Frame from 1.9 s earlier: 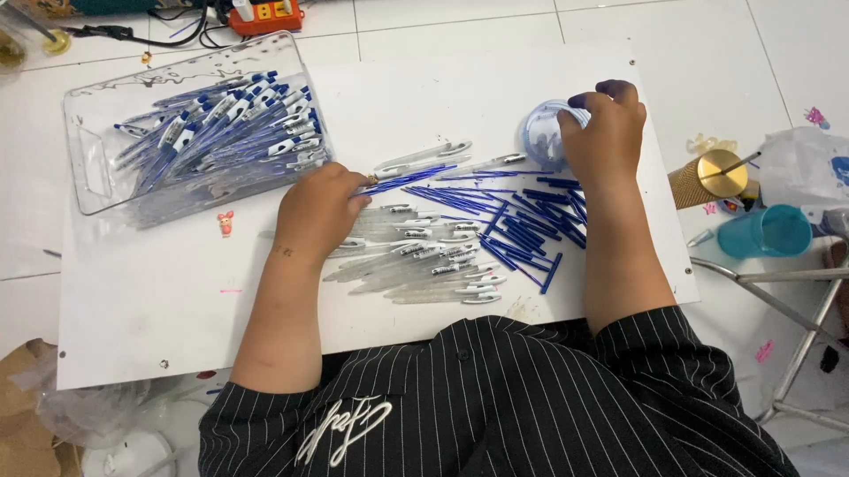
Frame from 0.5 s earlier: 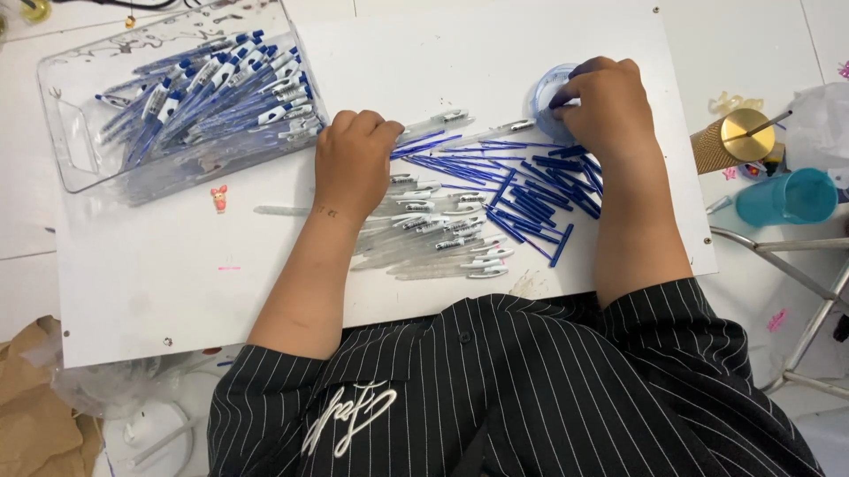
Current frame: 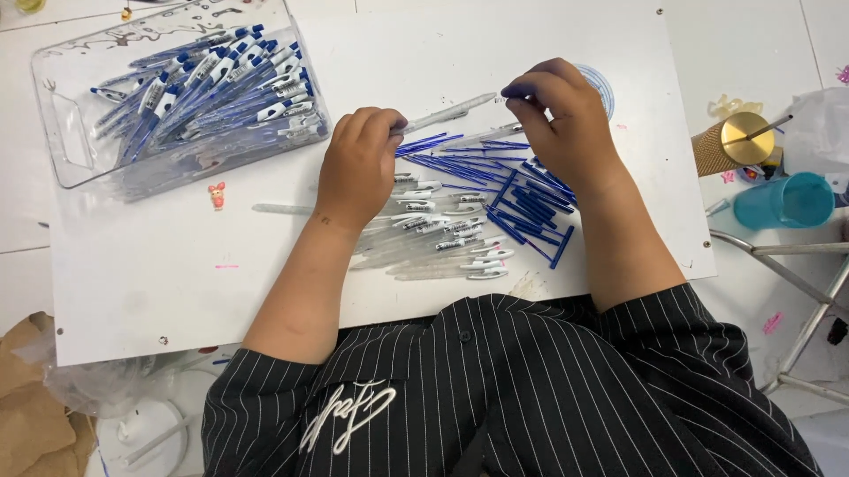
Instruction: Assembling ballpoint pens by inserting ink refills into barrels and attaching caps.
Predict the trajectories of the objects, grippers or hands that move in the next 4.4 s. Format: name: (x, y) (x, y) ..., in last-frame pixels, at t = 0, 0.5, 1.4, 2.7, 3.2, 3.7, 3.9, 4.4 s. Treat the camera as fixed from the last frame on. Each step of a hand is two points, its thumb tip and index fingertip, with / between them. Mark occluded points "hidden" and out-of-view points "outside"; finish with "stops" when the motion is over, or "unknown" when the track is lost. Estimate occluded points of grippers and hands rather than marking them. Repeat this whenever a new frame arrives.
clear pen barrel with white clip: (448, 113) (420, 106) (421, 166) (403, 153) (421, 168) (435, 172) (435, 175) (425, 164)
left hand: (395, 139)/(401, 124) (403, 157)/(422, 128) (439, 174)/(422, 164) (404, 148)/(402, 150) (424, 165)/(423, 167) (436, 184)/(441, 175) (435, 185)/(438, 173) (428, 166)/(433, 154)
right hand: (513, 103)/(509, 96) (501, 114)/(500, 99) (456, 161)/(450, 160) (466, 151)/(455, 142) (459, 169)/(446, 161) (461, 159)/(452, 148) (469, 155)/(456, 142) (533, 109)/(519, 84)

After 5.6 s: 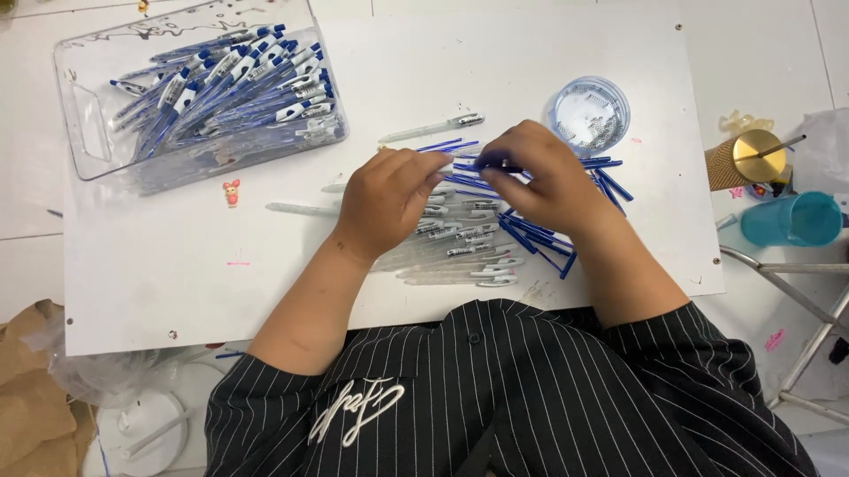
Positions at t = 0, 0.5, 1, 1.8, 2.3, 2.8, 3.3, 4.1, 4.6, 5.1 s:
clear pen barrel with white clip: (440, 170) (453, 173) (452, 172) (440, 170) (454, 180) (308, 105) (292, 50) stops
clear pen barrel with white clip: (432, 129) (432, 129) (432, 129) (432, 129) (432, 129) (432, 129) (432, 129) (432, 129) (439, 129) (442, 157)
blue pen plunger cap: (470, 167) (478, 170) (473, 169) (466, 163) (408, 131) (350, 98) (343, 62) stops
left hand: (439, 172)/(448, 161) (448, 183)/(461, 167) (446, 179)/(459, 164) (436, 180)/(441, 163) (447, 189)/(452, 176) (307, 99)/(325, 88) (417, 166)/(420, 159) (425, 182)/(430, 172) (388, 158)/(409, 134) (394, 153)/(407, 144)
right hand: (483, 172)/(477, 158) (477, 175)/(472, 164) (483, 170)/(481, 162) (477, 178)/(476, 153) (473, 165)/(471, 174) (518, 111)/(515, 99) (532, 111)/(529, 102) (539, 105)/(542, 96) (593, 112)/(594, 97) (578, 127)/(578, 113)

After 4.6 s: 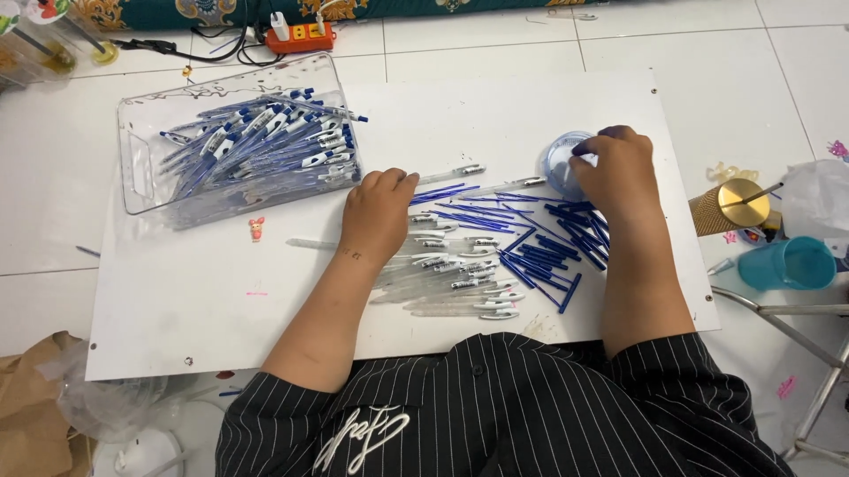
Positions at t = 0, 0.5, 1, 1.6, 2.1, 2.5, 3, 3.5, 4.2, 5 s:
clear pen barrel with white clip: (442, 176) (445, 200) (457, 179) (458, 176) (459, 171) (467, 178) (446, 159) (438, 143) (453, 163) (465, 176)
thin blue ink refill: hidden hidden hidden hidden hidden hidden hidden (478, 205) (532, 144) (503, 166)
left hand: (395, 201)/(415, 181) (401, 197)/(413, 189) (410, 190)/(418, 182) (413, 186)/(417, 181) (412, 184)/(415, 179) (416, 189)/(424, 182) (403, 180)/(408, 176) (399, 178)/(405, 174) (402, 179)/(408, 172) (414, 190)/(420, 185)
right hand: (578, 164)/(578, 152) (565, 176)/(565, 165) (565, 154)/(565, 149) (571, 169)/(576, 163) (532, 155)/(526, 154) (523, 165)/(517, 160) (505, 185)/(497, 176) (499, 208)/(491, 195) (568, 136)/(557, 136) (520, 171)/(517, 123)

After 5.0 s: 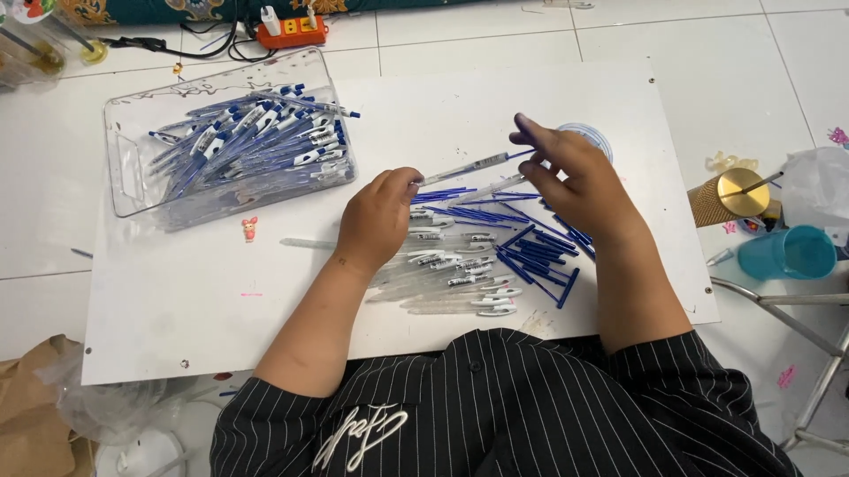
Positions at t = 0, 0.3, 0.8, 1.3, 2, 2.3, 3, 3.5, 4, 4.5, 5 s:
clear pen barrel with white clip: (462, 170) (438, 142) (449, 151) (462, 164) (469, 175) (463, 169) (454, 175) (461, 182) (467, 186) (469, 185) (458, 168)
thin blue ink refill: (501, 159) (432, 147) (443, 155) (454, 167) (459, 178) (454, 173) (446, 176) (452, 184) (456, 189) (459, 188) (449, 171)
blue pen plunger cap: hidden hidden (548, 197) (539, 145) (541, 141) (530, 143) (509, 162) hidden hidden hidden (506, 152)
left hand: (410, 184)/(417, 179) (395, 174)/(400, 169) (402, 180)/(405, 176) (413, 187)/(415, 182) (418, 193)/(424, 186) (411, 188)/(415, 183) (405, 188)/(404, 182) (412, 192)/(415, 192) (418, 198)/(419, 206) (419, 200)/(426, 205) (407, 189)/(412, 181)
right hand: (519, 164)/(515, 114) (534, 181)/(528, 167) (555, 214)/(552, 194) (533, 155)/(533, 142) (558, 139)/(569, 123) (537, 143)/(538, 135) (514, 164)/(503, 156) (516, 161)/(504, 178) (522, 157)/(511, 196) (524, 153)/(508, 199) (514, 154)/(501, 153)

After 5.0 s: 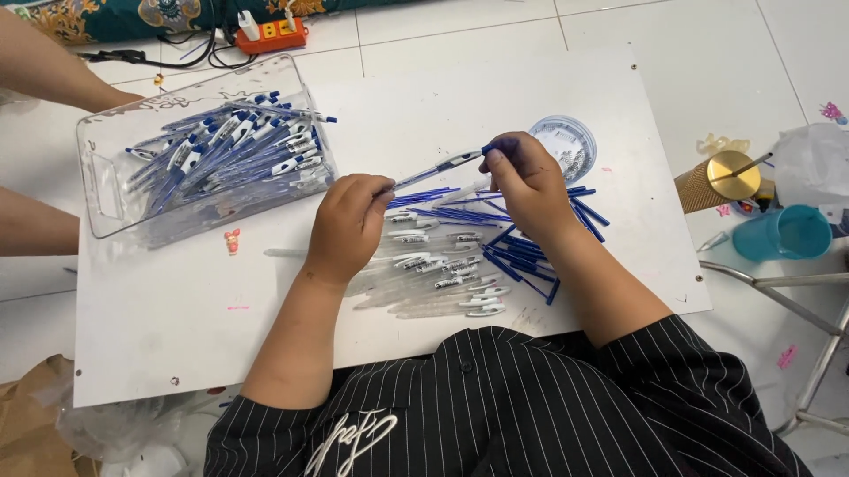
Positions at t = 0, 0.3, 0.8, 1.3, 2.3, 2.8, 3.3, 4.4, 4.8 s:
clear pen barrel with white clip: hidden hidden hidden hidden hidden (387, 217) (396, 201) (418, 206) (425, 209)
left hand: (389, 193)/(393, 185) (387, 195)/(397, 185) (389, 197)/(399, 194) (393, 197)/(402, 197) (385, 224)/(381, 213) (383, 225)/(388, 211) (387, 208)/(388, 200) (404, 210)/(405, 205) (411, 213)/(412, 208)
right hand: (495, 151)/(483, 150) (492, 155)/(481, 152) (491, 154)/(476, 171) (495, 150)/(477, 175) (548, 121)/(550, 121) (541, 157)/(535, 142) (521, 133)/(518, 120) (448, 203)/(440, 191) (444, 209)/(436, 191)

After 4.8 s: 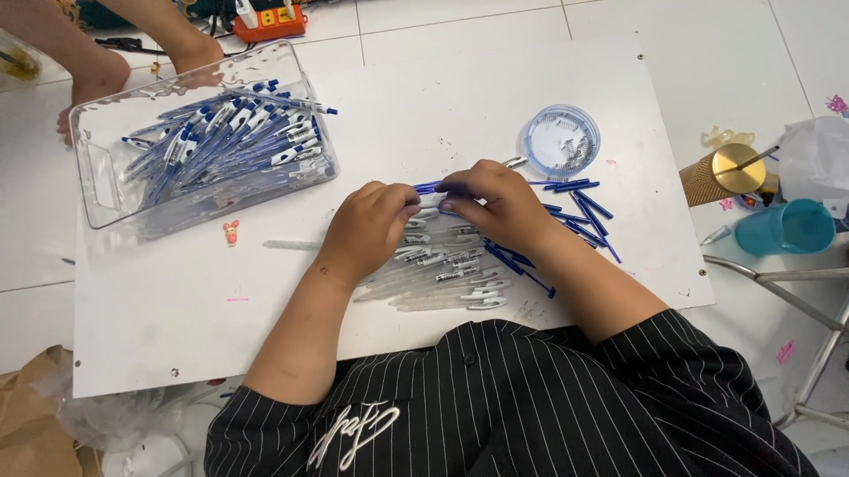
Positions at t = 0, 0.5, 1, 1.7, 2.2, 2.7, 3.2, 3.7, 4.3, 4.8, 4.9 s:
clear pen barrel with white clip: (427, 201) (395, 187) (374, 179) (382, 178) (400, 184) (419, 192) (379, 169) (393, 178) (414, 195) (432, 201) (434, 200)
thin blue ink refill: hidden hidden hidden (459, 183) (449, 175) (436, 184) hidden hidden hidden hidden hidden
blue pen plunger cap: hidden hidden hidden hidden hidden hidden hidden (527, 196) (459, 184) (463, 192) (464, 192)
left hand: (413, 205)/(414, 200) (387, 186)/(391, 180) (383, 182)/(376, 170) (387, 183)/(388, 165) (401, 193)/(408, 171) (410, 202)/(426, 184) (382, 177)/(385, 150) (395, 185)/(393, 164) (412, 202)/(416, 182) (419, 213)/(426, 196) (420, 215)/(427, 196)
right hand: (447, 201)/(439, 183) (476, 151)/(473, 132) (499, 180)/(491, 166) (477, 181)/(472, 172) (474, 168)/(464, 163) (452, 188)/(443, 180) (517, 140)/(517, 120) (539, 212)/(531, 197) (464, 186)/(455, 177) (462, 195)/(455, 177) (464, 193)/(452, 179)

